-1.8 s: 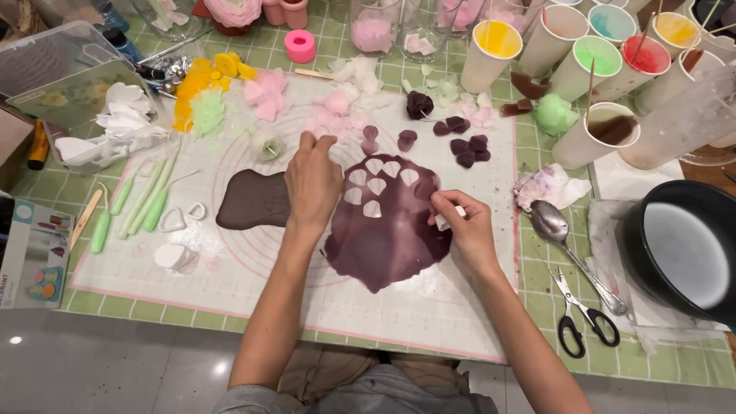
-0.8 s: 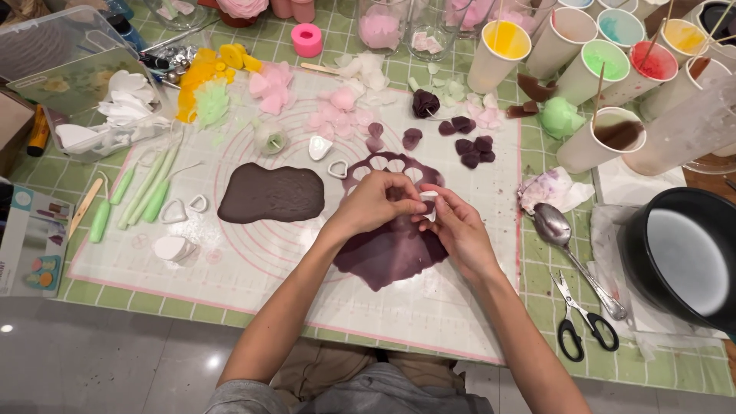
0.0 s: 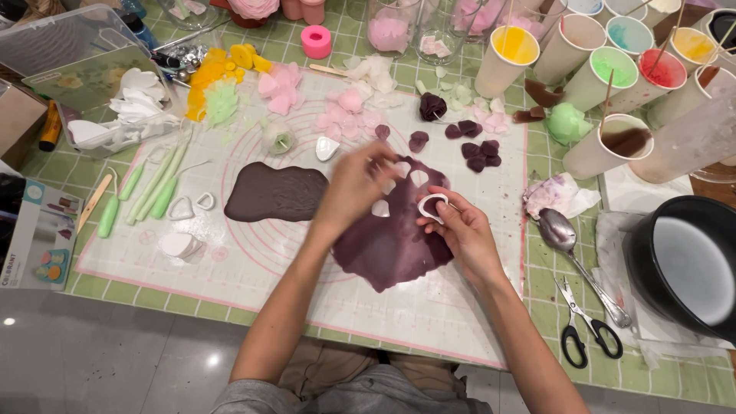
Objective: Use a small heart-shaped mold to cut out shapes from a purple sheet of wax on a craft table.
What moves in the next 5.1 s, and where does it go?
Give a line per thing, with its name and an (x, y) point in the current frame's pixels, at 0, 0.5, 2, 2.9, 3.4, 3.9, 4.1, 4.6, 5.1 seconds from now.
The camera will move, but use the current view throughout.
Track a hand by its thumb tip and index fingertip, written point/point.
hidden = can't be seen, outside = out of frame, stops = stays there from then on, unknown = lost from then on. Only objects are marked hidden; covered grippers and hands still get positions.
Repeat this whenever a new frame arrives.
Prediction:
white petal mold, concave half: (434, 207) (436, 205) (446, 206) (449, 202) (443, 201) (442, 202) (442, 202) (452, 198) (456, 195)
white petal mold, convex half: (327, 147) (331, 133) (446, 199) (449, 195) (432, 192) (358, 162) (333, 151) stops
purple wax petal: (434, 207) (436, 203) hidden hidden (444, 202) (442, 201) (442, 201) (450, 196) (454, 194)
left hand: (401, 173)/(394, 162) (335, 146)/(328, 117) (449, 205)/(452, 188) (454, 208)/(453, 174) (440, 195)/(436, 181) (345, 143)/(337, 133) (412, 173)/(416, 162) (447, 197)/(447, 186) (451, 189)/(454, 174)
right hand: (442, 203)/(428, 189) (447, 201)/(432, 187) (447, 205)/(443, 191) (458, 202)/(448, 186) (457, 200)/(439, 185) (458, 201)/(437, 188) (458, 201)/(440, 191) (466, 194)/(451, 193) (469, 193)/(454, 188)

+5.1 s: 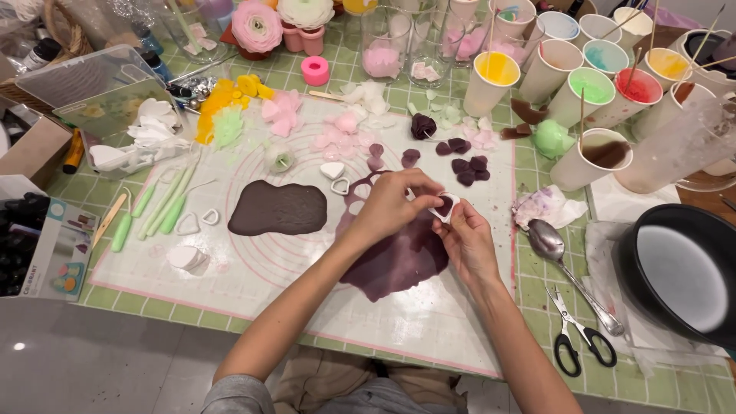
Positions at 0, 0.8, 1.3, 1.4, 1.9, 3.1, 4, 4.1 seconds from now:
small white heart-shaped cutter: (340, 185) (340, 185) (340, 185) (340, 185) (337, 188) (389, 213) stops
white petal mold, concave half: (445, 207) (454, 202) (473, 205) (474, 207) (477, 208) hidden hidden hidden
purple wax petal: (443, 206) (400, 145) (388, 146) stops
left hand: (438, 201)/(441, 187) (397, 141)/(392, 139) (354, 145)/(358, 138) (340, 160)/(339, 154) (345, 196)/(333, 179) (393, 225)/(388, 205) (387, 215)/(380, 205) (389, 216)/(381, 205)
right hand: (457, 205)/(443, 201) (476, 196)/(448, 189) (490, 197)/(468, 183) (495, 195)/(472, 188) (496, 193)/(479, 195) (397, 220)/(397, 203) stops

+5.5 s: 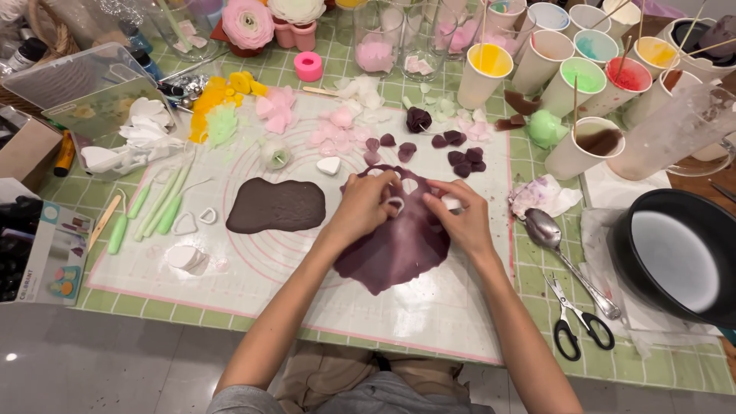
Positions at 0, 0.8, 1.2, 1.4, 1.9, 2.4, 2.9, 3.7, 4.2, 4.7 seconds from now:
small white heart-shaped cutter: (394, 206) (417, 203) (416, 204) (404, 191) (341, 169) (326, 179) stops
white petal mold, concave half: (452, 204) (453, 212) (452, 214) (457, 211) (442, 211) (427, 211) (421, 212) (422, 211) (432, 205) (441, 204)
white petal mold, convex half: (329, 166) (329, 166) (329, 166) (329, 166) (329, 166) (329, 166) (329, 166) (350, 155) (365, 147) (442, 194)
purple wax petal: (393, 208) (419, 205) (424, 202) (423, 197) (425, 198) (417, 199) (420, 210) (423, 211) (432, 204) hidden
left hand: (392, 214)/(395, 195) (419, 209)/(425, 202) (415, 203)/(414, 195) (407, 187)/(407, 183) (352, 165)/(347, 155) (407, 195)/(407, 193) (417, 208)/(411, 209) (356, 169)/(348, 160) (376, 162)/(354, 137) (449, 212)/(438, 182)
right hand: (428, 197)/(429, 180) (421, 220)/(424, 199) (429, 208)/(425, 199) (430, 203)/(426, 203) (437, 202)/(430, 204) (442, 199)/(420, 196) (436, 202)/(417, 205) (437, 200)/(413, 198) (451, 192)/(424, 191) (465, 189)/(433, 185)

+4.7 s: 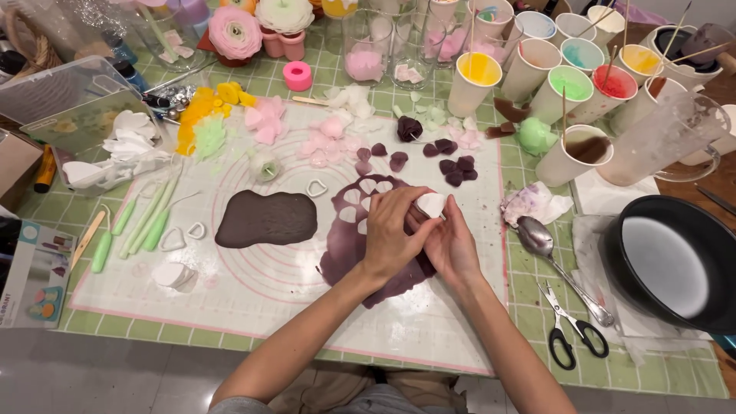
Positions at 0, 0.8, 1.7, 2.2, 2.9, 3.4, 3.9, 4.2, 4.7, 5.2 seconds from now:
white petal mold, concave half: (430, 212) (429, 213) (422, 216) (425, 214) (419, 210) (425, 211) (425, 204) (445, 200) (455, 210) (461, 210)
white petal mold, convex half: (430, 204) (427, 207) (419, 210) (418, 205) (357, 191) (315, 181) stops
purple wax petal: hidden hidden hidden hidden (419, 208) (420, 208) (406, 188) (390, 154) (380, 159) (380, 159)
left hand: (438, 221)/(426, 191) (430, 213)/(428, 198) (419, 211)/(424, 200) (417, 212)/(416, 193) (378, 184)/(379, 175) (419, 213)/(416, 199) (399, 182)/(396, 180) (391, 152)/(388, 150) (330, 175)/(322, 164) (295, 184)/(298, 163)
right hand: (454, 197)/(422, 193) (435, 208)/(419, 200) (427, 212)/(418, 200) (448, 199)/(418, 199) (436, 205)/(415, 207) (435, 208)/(420, 208) (444, 199)/(423, 210) (460, 193)/(435, 188) (469, 194)/(455, 196) (472, 196)/(460, 190)

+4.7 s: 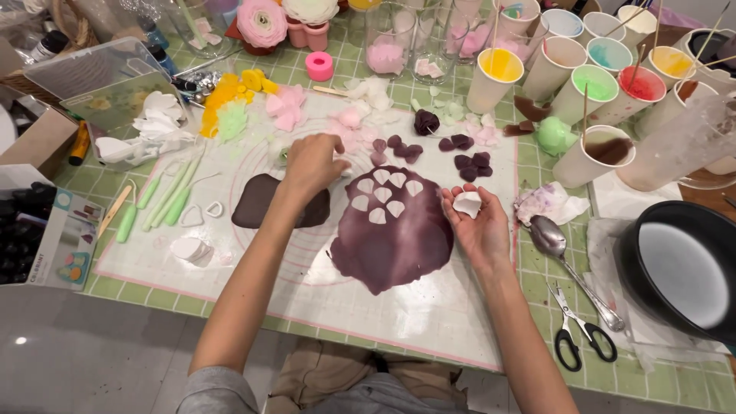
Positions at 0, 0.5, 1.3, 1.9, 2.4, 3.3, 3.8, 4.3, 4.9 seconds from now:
white petal mold, concave half: (467, 204) (473, 204) (460, 213) hidden hidden (460, 205) (467, 207) (462, 215) (465, 220)
left hand: (345, 162)/(338, 151) (310, 168)/(315, 148) (415, 207)/(438, 178) (423, 204)/(423, 192) (422, 204)/(420, 194) (427, 212)/(424, 193) (426, 212)/(427, 194) (427, 197)/(431, 185) (424, 209)/(424, 199)
right hand: (483, 188)/(468, 189) (485, 190)/(473, 184) (435, 207)/(437, 190) (427, 209)/(434, 193) (426, 211)/(433, 198) (435, 205)/(438, 185) (442, 196)/(443, 182) (429, 213)/(432, 185) (437, 212)/(435, 206)

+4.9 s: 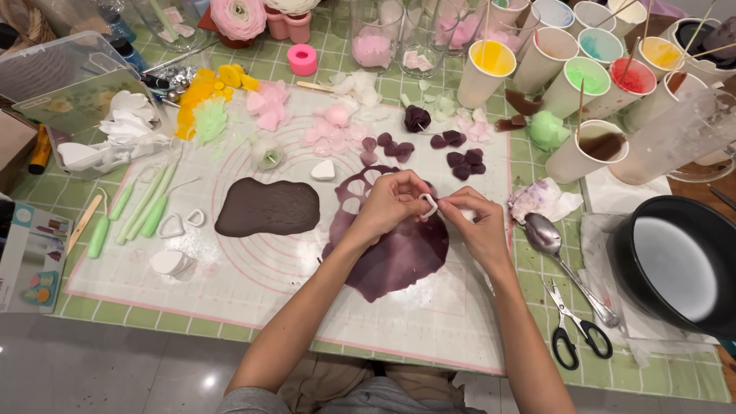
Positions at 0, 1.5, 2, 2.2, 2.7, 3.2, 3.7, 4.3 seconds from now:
small white heart-shaped cutter: (427, 206) (341, 162) stops
white petal mold, concave half: (468, 215) (428, 192) (424, 195) (423, 195) (422, 195) (425, 201) (434, 196) (436, 199)
white petal mold, convex half: (323, 170) (323, 170) (323, 170) (326, 164) (336, 147) (420, 189) (428, 184) (431, 191)
left hand: (427, 204)/(426, 195) (425, 194)/(417, 191) (422, 191)/(412, 183) (329, 171)/(336, 146) (345, 159)/(346, 124) (400, 203)/(434, 160) (429, 203)/(435, 172) (429, 210)/(437, 180)
right hand: (440, 207)/(438, 201) (443, 192)/(425, 186) (439, 193)/(420, 187) (439, 193)/(420, 188) (439, 193)/(420, 188) (445, 190)/(423, 192) (455, 183)/(432, 182) (456, 186)/(433, 182)

